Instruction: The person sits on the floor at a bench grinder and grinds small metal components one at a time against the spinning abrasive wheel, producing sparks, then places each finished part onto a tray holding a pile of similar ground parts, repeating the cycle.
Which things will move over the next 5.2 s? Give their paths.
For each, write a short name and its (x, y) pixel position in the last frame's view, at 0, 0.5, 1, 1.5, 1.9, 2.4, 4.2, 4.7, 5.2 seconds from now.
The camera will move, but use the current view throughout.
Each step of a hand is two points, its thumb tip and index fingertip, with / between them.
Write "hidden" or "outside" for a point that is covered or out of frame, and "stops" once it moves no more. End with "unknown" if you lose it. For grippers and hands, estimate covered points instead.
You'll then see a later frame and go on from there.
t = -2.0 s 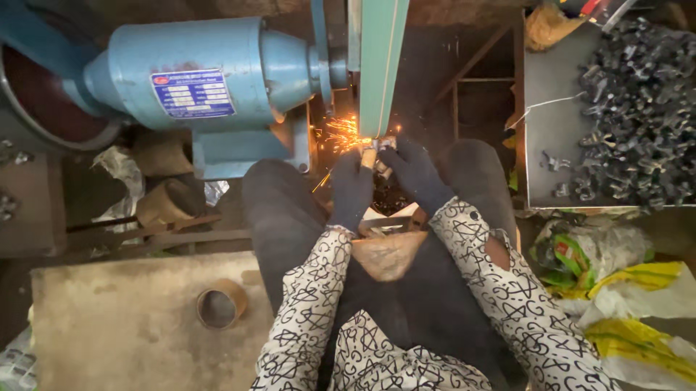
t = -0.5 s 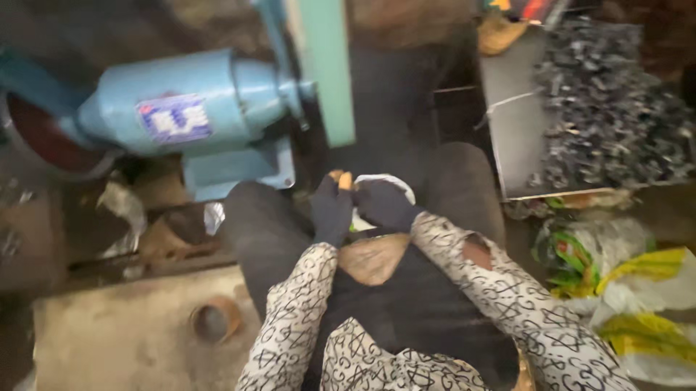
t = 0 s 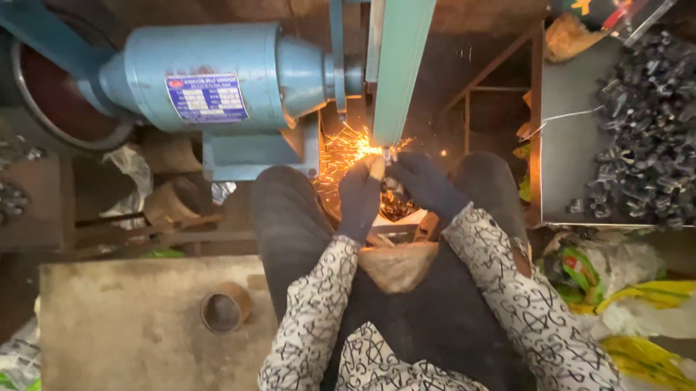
small metal component: (388, 156) (400, 152) (393, 165) (391, 151) (408, 161) (390, 161) hidden hidden hidden
left hand: (380, 163)/(385, 161) (392, 164)/(396, 164) (389, 167)/(396, 159) (379, 160)/(380, 159) (395, 165)/(396, 162) (381, 164)/(376, 158) unknown
right hand: (390, 167)/(389, 175) (401, 164)/(392, 162) (406, 169)/(403, 164) (399, 158)/(401, 155) (416, 166)/(412, 156) (398, 161)/(392, 166) unknown

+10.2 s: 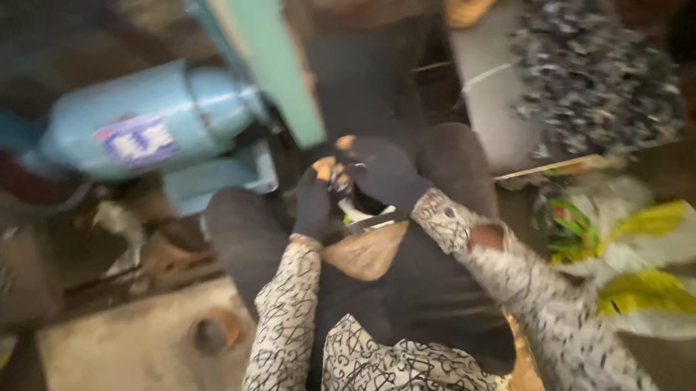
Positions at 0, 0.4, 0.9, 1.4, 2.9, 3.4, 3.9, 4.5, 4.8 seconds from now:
small metal component: (346, 161) (329, 159) (333, 156) (340, 144) (342, 157) (335, 162) (345, 144) hidden hidden
left hand: (323, 161)/(336, 157) (317, 164)/(321, 155) (324, 162)/(329, 160) (335, 158)/(342, 159) (342, 169)/(338, 153) (324, 170)/(319, 153) (333, 163)/(335, 164) (374, 198)/(365, 187) (361, 173)/(361, 167)
right hand: (346, 169)/(345, 164) (329, 173)/(326, 178) (337, 169)/(337, 170) (346, 156)/(338, 152) (358, 161)/(348, 145) (340, 162)/(339, 167) (345, 146)/(345, 154) (506, 124)/(507, 119) (439, 112)/(443, 105)

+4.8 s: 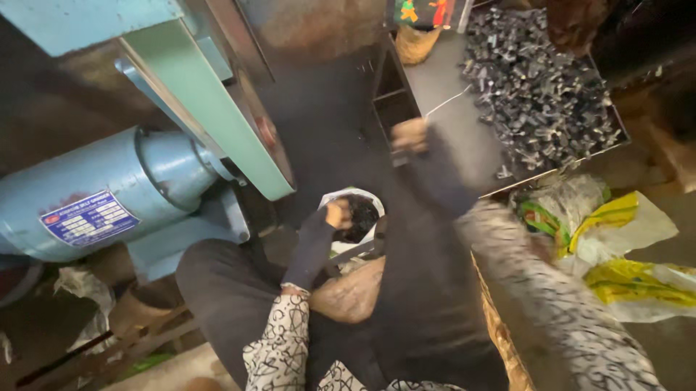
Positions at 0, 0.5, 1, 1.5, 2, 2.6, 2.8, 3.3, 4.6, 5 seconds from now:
small metal component: (400, 159) (309, 216) (295, 198) (298, 197) (302, 196) (308, 189) (306, 205) (307, 192) (312, 190) (330, 201)
left hand: (334, 213)/(333, 206) (295, 213)/(298, 202) (288, 202)/(295, 197) (293, 207)/(295, 196) (298, 205)/(302, 201) (307, 210)/(306, 201) (299, 206)/(304, 195) (297, 204)/(300, 198) (299, 208)/(299, 200) (329, 220)/(320, 214)
right hand: (402, 148)/(405, 139) (311, 227)/(316, 237) (298, 206)/(300, 213) (305, 207)/(304, 202) (308, 207)/(304, 202) (313, 197)/(306, 191) (315, 211)/(314, 204) (313, 194)/(317, 192) (318, 193)/(312, 196) (378, 167)/(385, 159)

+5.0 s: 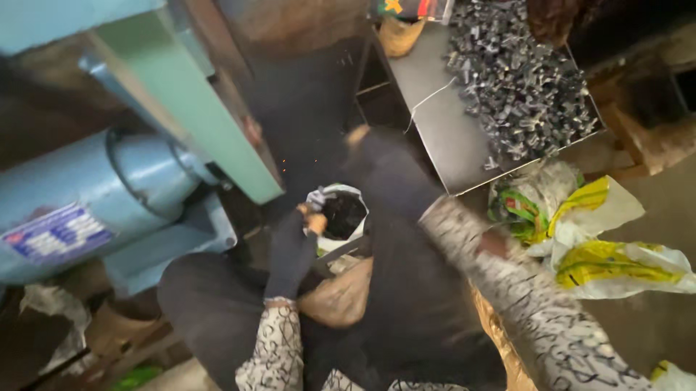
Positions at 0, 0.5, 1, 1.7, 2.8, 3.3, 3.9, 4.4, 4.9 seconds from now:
small metal component: hidden (434, 99) (370, 138) (276, 196) (289, 187) (280, 200) (302, 187) (283, 208) (290, 192)
left hand: (316, 219)/(307, 213) (334, 224)/(328, 217) (285, 211)/(293, 202) (274, 207)/(280, 199) (288, 209)/(289, 199) (272, 208)/(281, 202) (291, 203)/(286, 195) (278, 216)/(265, 202) (279, 204)/(287, 203)
right hand: (366, 163)/(372, 155) (422, 100)/(430, 90) (316, 225)/(309, 217) (288, 211)/(280, 208) (294, 198)/(285, 196) (288, 201)/(285, 204) (307, 190)/(301, 188) (293, 213)/(289, 218) (303, 195)/(296, 197)

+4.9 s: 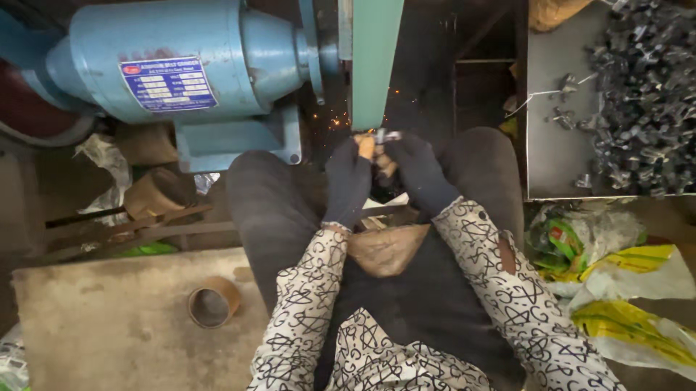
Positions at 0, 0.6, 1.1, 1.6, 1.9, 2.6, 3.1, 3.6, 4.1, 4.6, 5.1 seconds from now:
small metal component: (587, 124) (570, 115) (391, 162) (369, 138) (370, 139) (384, 135) (373, 134) (395, 136) (372, 142) (385, 129) hidden
left hand: (369, 144)/(375, 146) (401, 189)/(393, 175) (372, 154)/(377, 146) (363, 147)/(367, 140) (365, 148)/(368, 145) (375, 150)/(379, 149) (361, 141)/(367, 142) (379, 147)/(383, 142) (360, 153)/(360, 142) (370, 144)/(368, 140) (402, 196)/(393, 194)
right hand: (392, 144)/(383, 144) (558, 117)/(574, 102) (394, 163)/(393, 152) (374, 152)/(372, 157) (370, 150)/(369, 155) (390, 149)/(383, 144) (382, 135)/(381, 138) (402, 145)/(397, 136) (381, 146)/(376, 150) (391, 135)/(384, 137) (549, 80)/(581, 69)

